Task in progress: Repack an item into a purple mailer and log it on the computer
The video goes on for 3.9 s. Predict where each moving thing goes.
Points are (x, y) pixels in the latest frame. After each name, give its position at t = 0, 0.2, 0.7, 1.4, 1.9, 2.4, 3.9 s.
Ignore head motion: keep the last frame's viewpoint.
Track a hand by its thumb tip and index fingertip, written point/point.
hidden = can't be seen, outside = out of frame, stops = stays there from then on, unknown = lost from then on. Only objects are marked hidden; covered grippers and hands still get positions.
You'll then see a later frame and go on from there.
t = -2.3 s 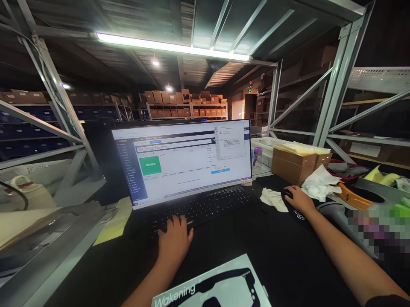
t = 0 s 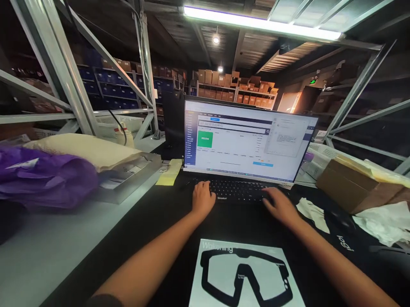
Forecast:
left hand: (210, 192)/(211, 184) (214, 194)/(214, 189) (217, 194)/(215, 189) (217, 194)/(216, 188) (217, 193)/(216, 189) (228, 192)/(225, 186) (225, 199)/(223, 196)
right hand: (266, 199)/(262, 191) (225, 200)/(226, 187) (220, 194)/(222, 189) (227, 196)/(227, 187) (227, 191)/(228, 189) (250, 202)/(248, 198) (344, 255)/(335, 250)

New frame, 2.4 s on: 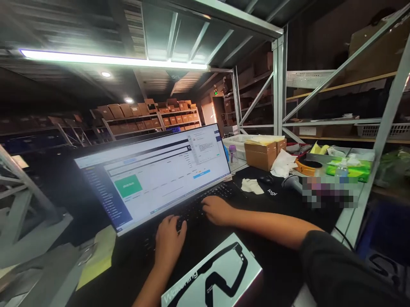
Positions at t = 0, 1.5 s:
left hand: (183, 221)/(179, 218) (186, 230)/(184, 228)
right hand: (207, 214)/(204, 213) (271, 203)/(267, 204)

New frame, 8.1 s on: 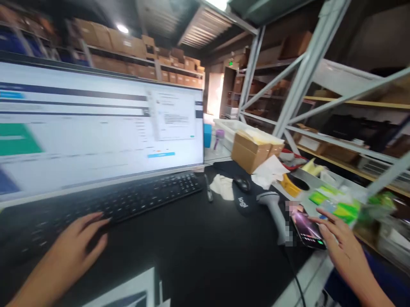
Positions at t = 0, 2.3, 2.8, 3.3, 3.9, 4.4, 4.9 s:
right hand: (316, 225)/(305, 219) (233, 187)/(234, 179) (235, 185)/(236, 179) stops

